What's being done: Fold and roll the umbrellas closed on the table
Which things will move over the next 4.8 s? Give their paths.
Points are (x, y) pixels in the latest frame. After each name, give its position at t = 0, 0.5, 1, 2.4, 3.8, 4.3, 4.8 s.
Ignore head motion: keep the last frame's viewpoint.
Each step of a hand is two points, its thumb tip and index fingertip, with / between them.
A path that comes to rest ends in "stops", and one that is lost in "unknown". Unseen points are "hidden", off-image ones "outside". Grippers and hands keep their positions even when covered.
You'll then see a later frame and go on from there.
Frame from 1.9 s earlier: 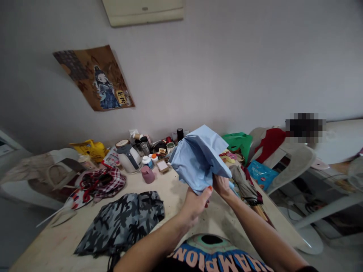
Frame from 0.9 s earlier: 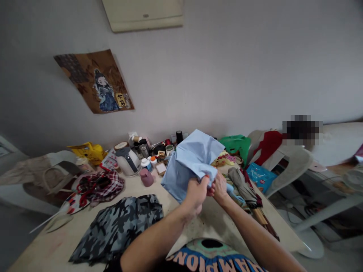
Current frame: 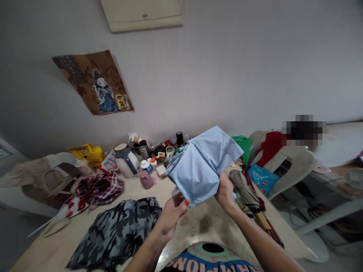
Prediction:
light blue folding umbrella: (203, 166) (192, 170) (199, 178) (202, 180) (182, 187) (183, 188) (191, 198)
left hand: (192, 201)/(192, 196) (184, 183)/(180, 176) (187, 190)/(187, 181) (188, 179)/(177, 165) (170, 175)/(171, 174) (149, 173)/(169, 165) unknown
right hand: (216, 180)/(214, 176) (204, 193)/(199, 185) (195, 210)/(197, 210) (202, 203)/(200, 202) (194, 215)/(192, 200) (199, 217)/(193, 204) (208, 237)/(204, 229)

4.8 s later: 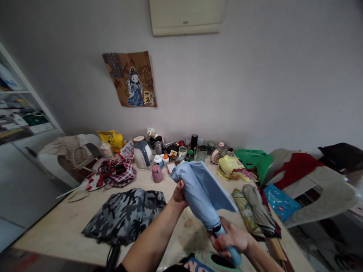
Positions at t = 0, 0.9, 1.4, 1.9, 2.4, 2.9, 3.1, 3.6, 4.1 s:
light blue folding umbrella: (203, 202) (201, 200) (203, 197) (224, 203) (231, 205) (226, 200) (225, 196) (228, 201) (228, 202)
right hand: (219, 246)/(214, 237) (213, 235)/(207, 229) (224, 192)/(217, 189) (215, 168)/(215, 151) (226, 162)/(222, 161) (230, 172)/(227, 151) (223, 169)/(232, 152) (234, 168)/(231, 153) (228, 210)/(230, 212)

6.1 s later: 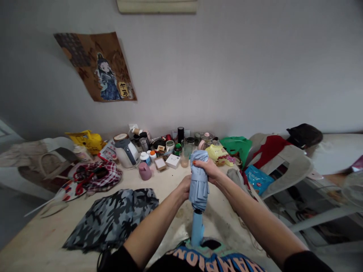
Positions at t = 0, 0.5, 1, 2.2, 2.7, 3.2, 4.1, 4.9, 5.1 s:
light blue folding umbrella: (199, 189) (199, 190) (202, 194) (206, 194) (206, 194) (201, 194) (196, 192) (196, 193) (189, 185)
left hand: (200, 175)/(200, 179) (204, 192)/(191, 175) (211, 193)/(206, 193) (208, 201)/(216, 195) (207, 202)/(216, 196) (203, 200)/(212, 195) (199, 199)/(200, 199) (203, 194)/(202, 190) (196, 180)/(193, 180)
right hand: (194, 164)/(195, 160) (193, 164)/(195, 160) (197, 166)/(199, 163) (204, 185)/(193, 183) unknown

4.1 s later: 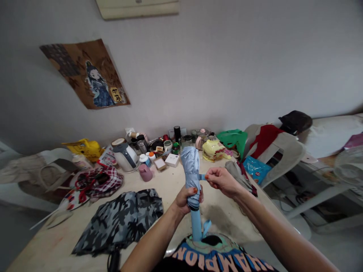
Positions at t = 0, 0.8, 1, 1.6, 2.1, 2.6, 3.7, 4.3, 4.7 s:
light blue folding umbrella: (193, 185) (194, 189) (188, 181) (223, 188) (214, 187) (221, 189) stops
grey camouflage folding umbrella: (121, 219) (121, 219) (121, 219) (121, 219) (118, 217) (114, 224) (184, 202) (182, 198) (176, 197)
left hand: (197, 191)/(199, 192) (201, 186)/(200, 183) (194, 175)/(191, 175) (188, 197)/(188, 196) (130, 235)/(126, 231) (110, 261)/(107, 257) (179, 169)/(179, 165) (175, 167)/(173, 164) (176, 186)/(177, 175)
right hand: (204, 177)/(209, 180) (201, 181)/(200, 179) (196, 196)/(199, 179) (234, 207)/(233, 197) (221, 196)/(223, 190) (202, 199)/(199, 193) (200, 198)/(192, 172) (215, 191)/(209, 179) (184, 183)/(182, 168)

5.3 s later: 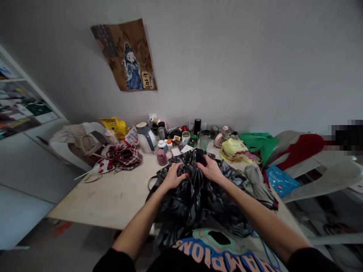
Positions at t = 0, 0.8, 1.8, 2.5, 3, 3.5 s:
grey camouflage folding umbrella: (197, 193) (198, 197) (199, 192) (197, 195) (198, 195) (232, 135)
left hand: (185, 175)/(183, 164) (192, 192)/(187, 166) (203, 191)/(197, 168) (200, 186)/(199, 172) (201, 184)/(201, 172) (213, 192)/(218, 186)
right hand: (197, 165)/(200, 164) (220, 193)/(217, 182) (203, 189)/(204, 162) (198, 182)/(199, 172) (201, 178)/(201, 174) (238, 134)/(243, 132)

